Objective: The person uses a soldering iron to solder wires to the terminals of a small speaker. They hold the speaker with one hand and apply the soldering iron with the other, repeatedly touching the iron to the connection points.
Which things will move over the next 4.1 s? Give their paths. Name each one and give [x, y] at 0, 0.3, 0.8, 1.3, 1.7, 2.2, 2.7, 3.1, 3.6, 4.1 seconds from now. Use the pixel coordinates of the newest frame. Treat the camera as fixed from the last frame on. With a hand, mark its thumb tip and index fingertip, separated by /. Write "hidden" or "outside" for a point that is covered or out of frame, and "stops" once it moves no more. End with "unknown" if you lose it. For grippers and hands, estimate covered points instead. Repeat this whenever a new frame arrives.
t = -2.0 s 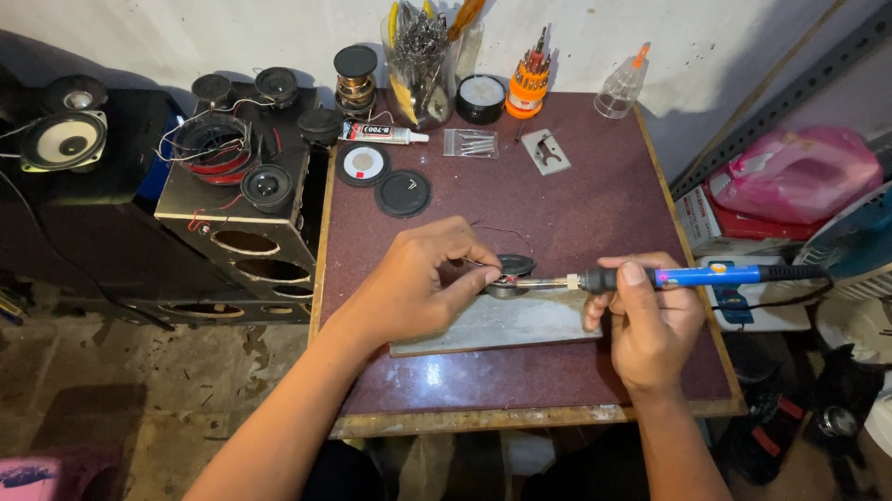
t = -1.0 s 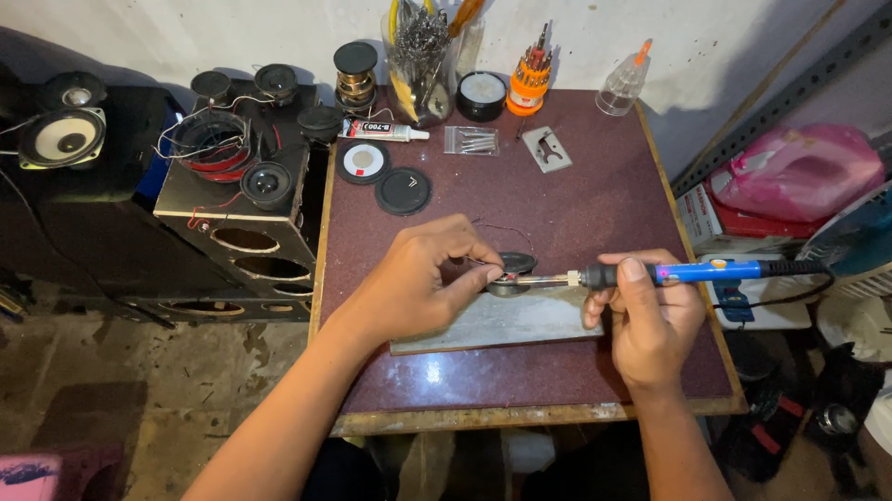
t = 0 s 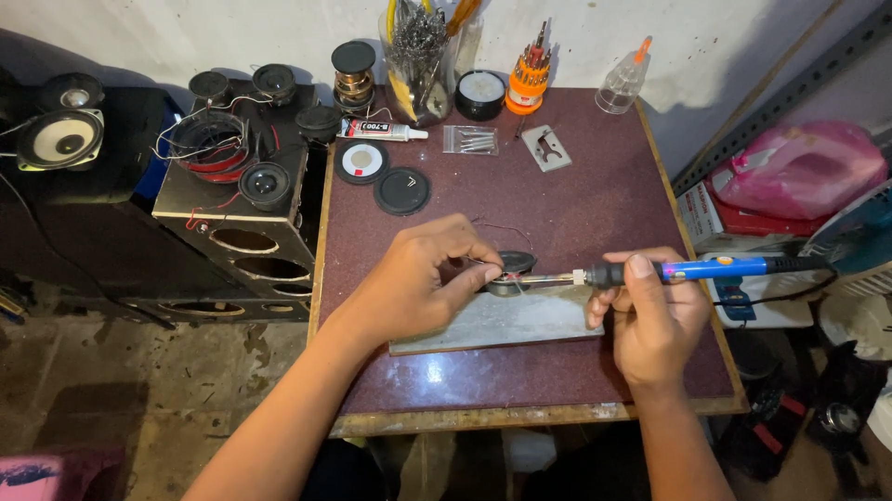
blue soldering iron: [663, 273] [666, 272] [669, 274] [665, 273] [658, 273] [657, 271] [656, 269] [656, 269] [692, 268] [678, 262]
right hand: [637, 260]/[612, 260] [638, 261]/[613, 261] [645, 263]/[621, 262] [637, 263]/[613, 261] [632, 261]/[608, 258] [629, 261]/[603, 259] [628, 259]/[605, 257] [628, 259]/[604, 260] [673, 257]/[638, 258] [653, 245]/[637, 223]

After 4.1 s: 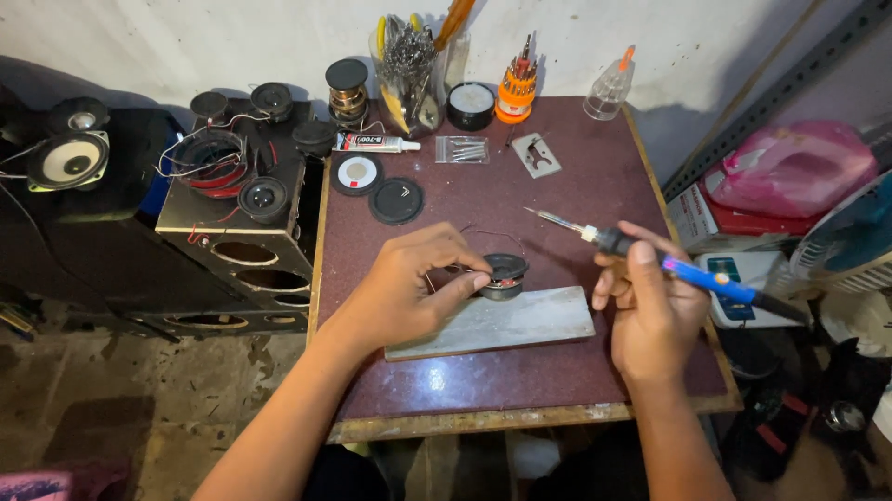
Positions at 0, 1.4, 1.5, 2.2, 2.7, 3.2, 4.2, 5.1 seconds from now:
thin silver wire: hidden hidden hidden hidden hidden hidden [473, 293] [425, 276]
left hand: [483, 278]/[490, 274] [500, 293]/[502, 276] [502, 290]/[502, 276] [478, 271]/[497, 267] [490, 280]/[488, 269] [493, 277]/[493, 272] [481, 273]/[484, 268] [466, 289]/[465, 263]

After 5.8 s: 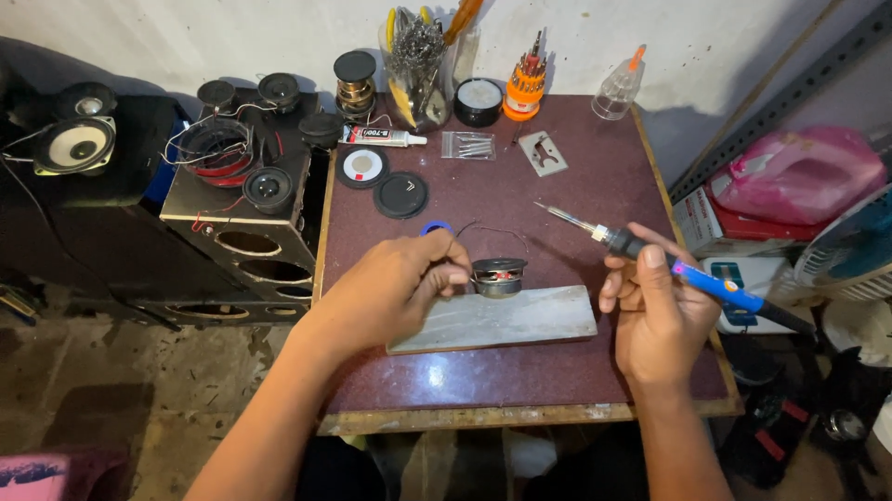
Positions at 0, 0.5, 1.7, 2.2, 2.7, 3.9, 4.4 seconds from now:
blue soldering iron: [675, 267] [673, 264] [657, 267] [650, 269] [654, 292] [647, 289] [647, 287]
thin silver wire: [468, 280] [434, 272] [448, 261] stops
right hand: [648, 250]/[634, 229] [644, 251]/[634, 229] [642, 254]/[608, 256] [628, 257]/[600, 259] [626, 277]/[603, 278] [619, 275]/[596, 275] [619, 275]/[596, 274]

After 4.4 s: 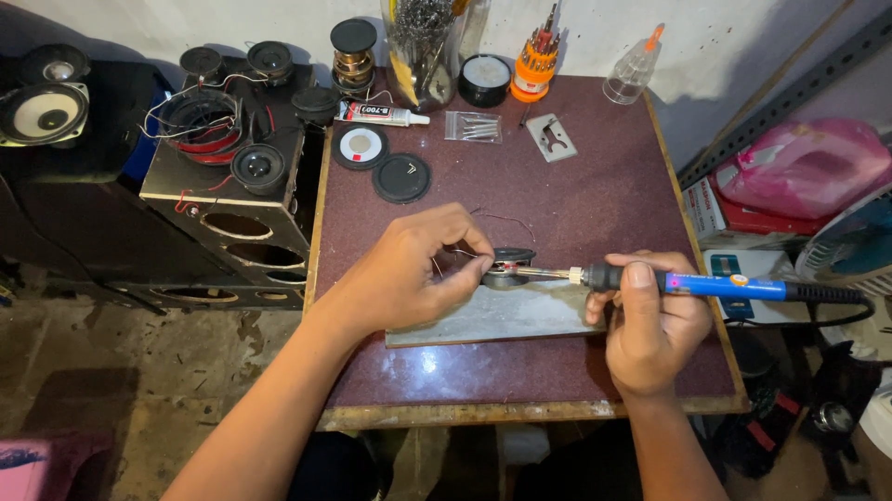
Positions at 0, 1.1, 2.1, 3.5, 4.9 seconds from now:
blue soldering iron: [663, 283] [669, 283] [672, 282] [665, 278] [683, 278]
thin silver wire: [456, 250] [456, 251] [457, 250] [457, 254] [458, 270]
left hand: [484, 267]/[486, 259] [484, 268]/[487, 258] [485, 268]/[486, 257] [486, 269]/[486, 260] [500, 286]/[495, 283]
right hand: [635, 269]/[610, 268] [643, 267]/[615, 268] [646, 268]/[618, 268] [635, 263]/[609, 264] [662, 267]/[629, 267]

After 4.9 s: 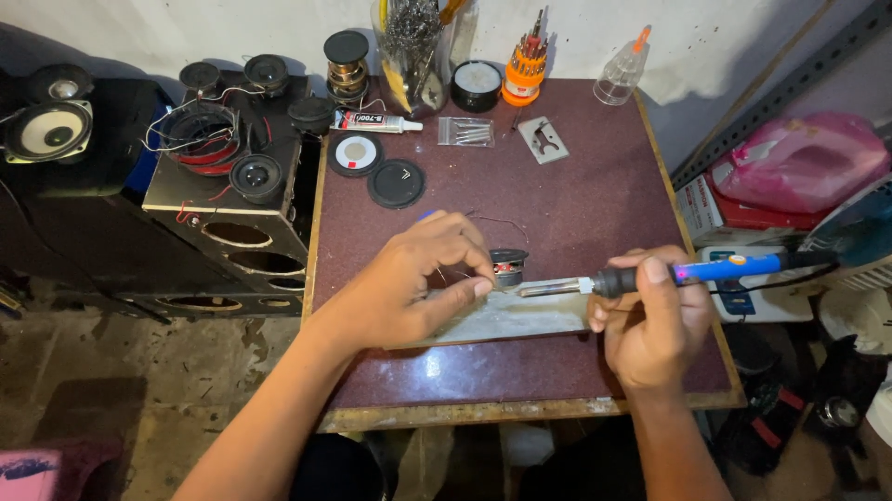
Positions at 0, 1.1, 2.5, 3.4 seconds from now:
blue soldering iron: [670, 274] [686, 242] [693, 232] [673, 251]
thin silver wire: [449, 271] [436, 264] [432, 260] [456, 255]
left hand: [490, 286]/[485, 283] [471, 265]/[470, 273] stops
right hand: [649, 264]/[618, 265] [653, 241]/[637, 261] [663, 214]/[665, 267] [660, 234]/[629, 250]

